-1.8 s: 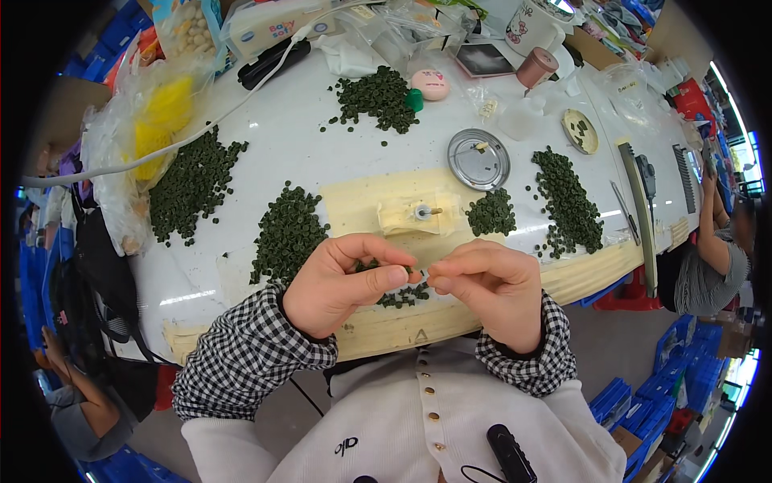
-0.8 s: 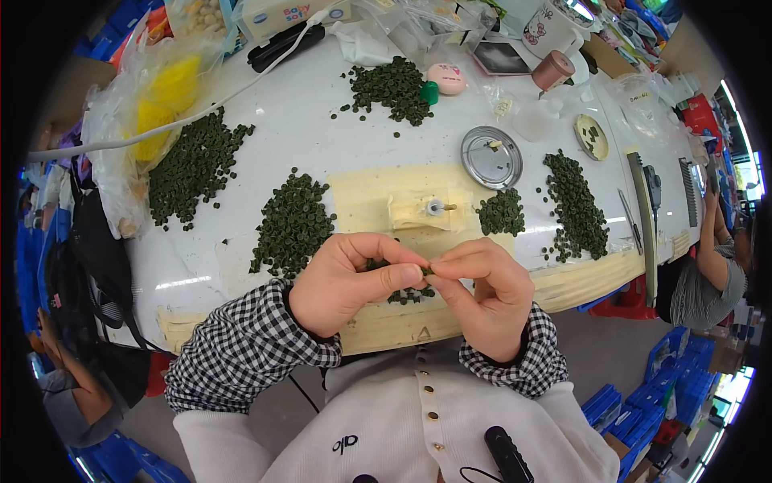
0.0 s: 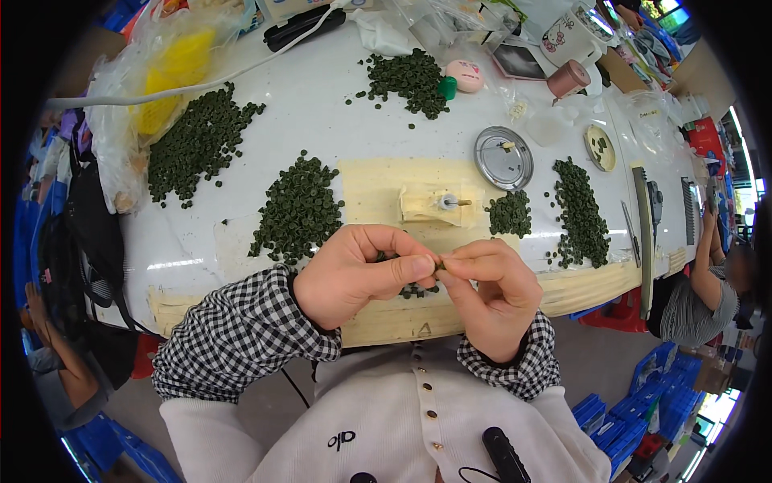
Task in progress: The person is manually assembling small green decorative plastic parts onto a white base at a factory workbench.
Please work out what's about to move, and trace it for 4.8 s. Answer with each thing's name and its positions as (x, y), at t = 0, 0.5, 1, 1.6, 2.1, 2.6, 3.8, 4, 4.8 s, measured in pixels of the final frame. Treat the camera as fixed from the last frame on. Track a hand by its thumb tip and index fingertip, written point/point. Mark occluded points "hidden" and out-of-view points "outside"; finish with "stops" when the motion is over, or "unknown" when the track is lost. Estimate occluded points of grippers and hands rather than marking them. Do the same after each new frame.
needle applicator with tan handle: (463, 203) (463, 203) (463, 203) (463, 203) (463, 203) (463, 203) (463, 202) (497, 213) (465, 242)
small green plastic part: (438, 263) (437, 261) (432, 257) (432, 257) (432, 257) (426, 251) (419, 237) (419, 239) (424, 245)
left hand: (423, 261)/(429, 265) (422, 258)/(427, 265) (420, 251)/(424, 264) (421, 266)/(423, 256) (411, 268)/(422, 248) (403, 260)/(417, 242) (396, 248)/(405, 231) (398, 250)/(408, 232) (404, 253)/(415, 238)
right hand: (443, 277)/(450, 265) (443, 276)/(447, 262) (440, 279)/(437, 259) (442, 272)/(443, 253) (443, 271)/(443, 246) (436, 277)/(432, 250) (468, 217)/(477, 194) (494, 222)/(507, 205) (454, 241)/(460, 226)

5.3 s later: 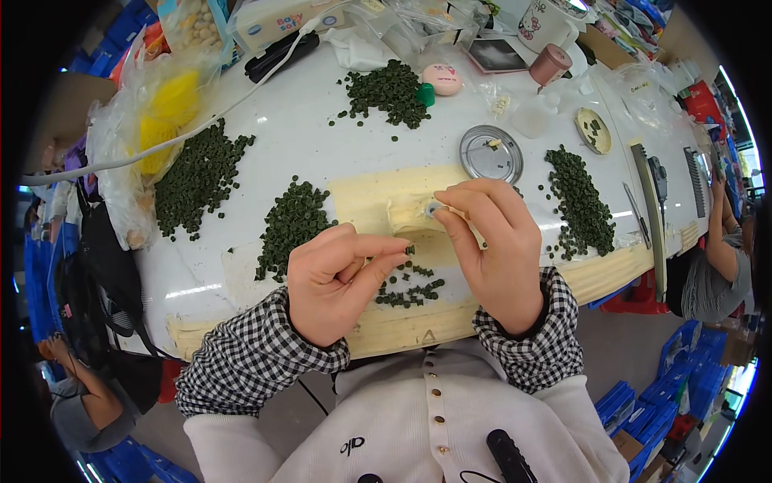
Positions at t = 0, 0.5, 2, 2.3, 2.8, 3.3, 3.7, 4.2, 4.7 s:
translucent white glue bottle: (532, 117) (532, 117) (532, 117) (535, 119) (540, 157) (514, 169) (515, 162) (516, 163) (546, 121)
left hand: (390, 261)/(396, 245) (388, 256)/(392, 236) (375, 236)/(372, 239) (337, 198)/(357, 190) (334, 187)/(357, 192) (341, 192)/(366, 185) (345, 199)/(368, 188) stops
right hand: (448, 213)/(453, 197) (447, 246)/(446, 228) (545, 120)/(561, 103) (528, 113)/(541, 101) (535, 171)/(539, 141) (539, 173)/(521, 146) (548, 169)/(519, 136) (550, 170)/(517, 135) (544, 141)/(541, 113)

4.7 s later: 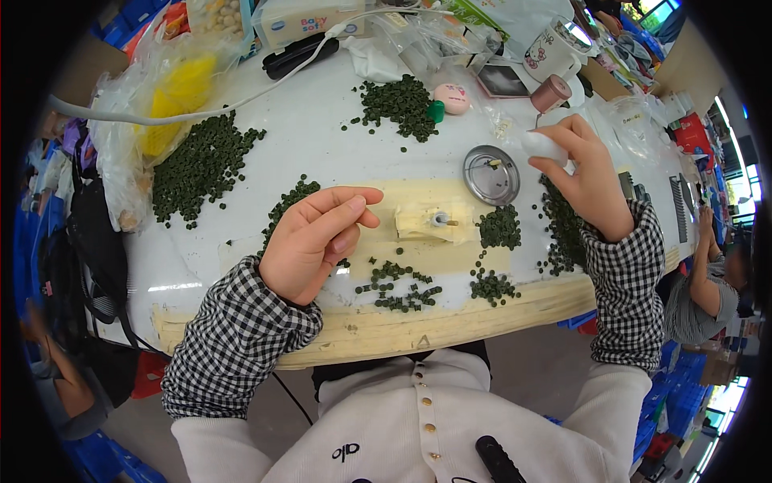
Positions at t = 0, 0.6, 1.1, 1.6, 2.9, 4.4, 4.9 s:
left hand: (356, 202)/(377, 198) (355, 199)/(376, 195) (360, 192)/(383, 184) (365, 193)/(386, 184) (364, 211)/(382, 198) (396, 273)/(399, 256) (400, 287)/(401, 271)
right hand: (540, 163)/(540, 137) (583, 173)/(590, 160) (541, 446)/(526, 433) (533, 450)/(522, 441) (486, 276)/(482, 265) (454, 288)/(447, 271) (426, 283)/(426, 268)

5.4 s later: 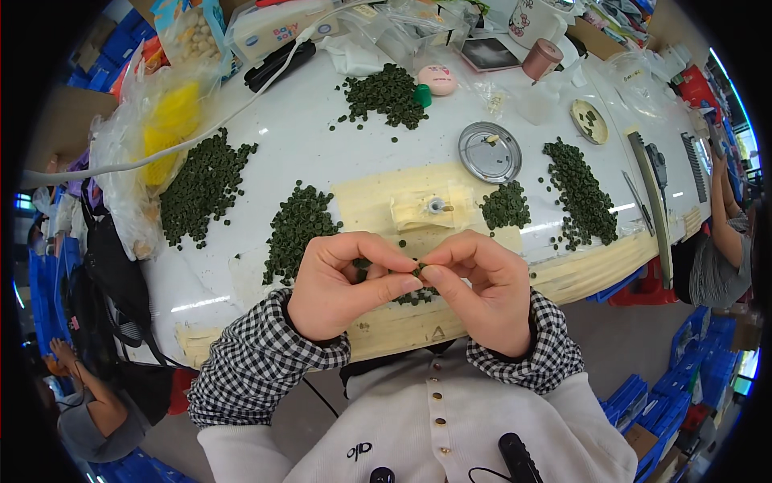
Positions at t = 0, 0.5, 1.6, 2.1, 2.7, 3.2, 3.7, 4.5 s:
needle applicator with tan handle: (446, 209) (446, 209) (446, 209) (446, 209) (446, 209) (449, 208) (451, 248) (459, 206)
small green plastic part: (419, 270) (410, 257) (409, 255) (410, 255) (410, 255) (405, 246) (414, 260) (413, 258)
left hand: (410, 284)/(408, 269) (403, 270)/(402, 253) (398, 268)/(401, 248) (400, 269)/(402, 251) (401, 268)/(404, 251) (396, 260)/(395, 245) (406, 273)/(407, 258) (401, 273)/(400, 258)
right hand: (430, 275)/(426, 260) (430, 279)/(419, 255) (428, 281)/(416, 254) (429, 279)/(417, 254) (431, 281)/(421, 254) (455, 222)/(461, 198) (441, 247)/(448, 231) (464, 208)/(472, 198)

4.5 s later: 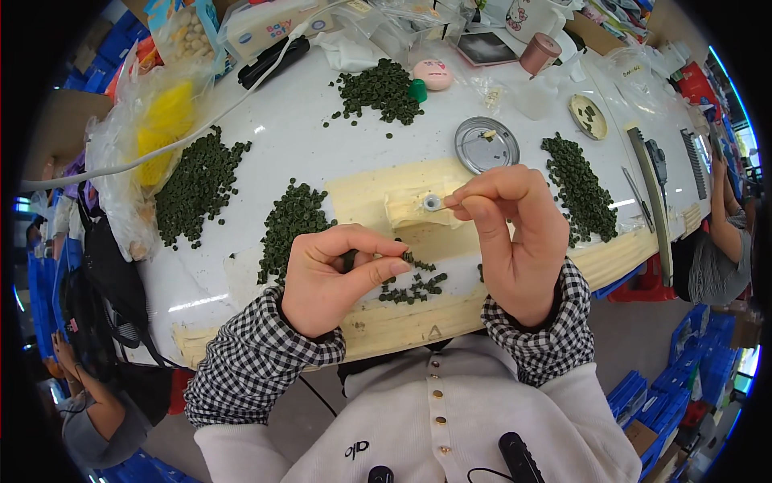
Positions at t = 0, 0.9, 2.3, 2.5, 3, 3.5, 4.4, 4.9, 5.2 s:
left hand: (396, 271)/(395, 256) (392, 261)/(394, 243) (398, 288)/(408, 272) (393, 278)/(404, 262) (398, 266)/(417, 272) (399, 280)/(411, 264) (397, 274)/(403, 258) (397, 276)/(401, 259) (403, 279)/(406, 262)
right hand: (459, 205)/(467, 195) (431, 281)/(409, 244) (494, 267)/(500, 261) (485, 270)/(492, 263) (477, 267)/(485, 262) (456, 276)/(450, 260) (442, 276)/(432, 258) (445, 269)/(429, 250) (440, 274)/(429, 255)

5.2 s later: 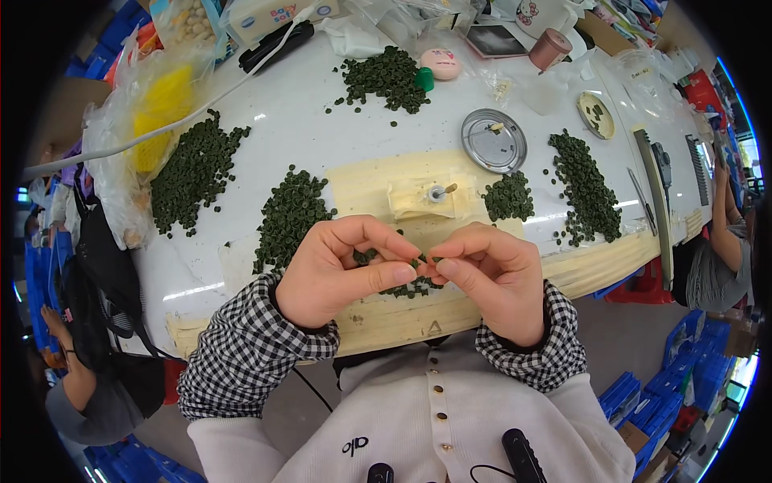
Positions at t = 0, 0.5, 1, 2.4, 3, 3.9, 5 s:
needle applicator with tan handle: (450, 190) (450, 190) (450, 190) (450, 190) (450, 190) (451, 238) (448, 188)
small green plastic part: (415, 262) (415, 260) (415, 253) (419, 264) (414, 251) (416, 255) (406, 241)
left hand: (405, 273)/(408, 256) (401, 267)/(409, 256) (397, 263)/(404, 251) (403, 274)/(410, 260) (398, 267)/(397, 252) (402, 267)/(406, 252) (392, 255)/(393, 238)
right hand: (443, 269)/(433, 249) (430, 274)/(427, 256) (430, 280)/(416, 251) (432, 269)/(425, 254) (475, 203)/(481, 177) (439, 243)/(443, 228) (448, 267)/(431, 228)

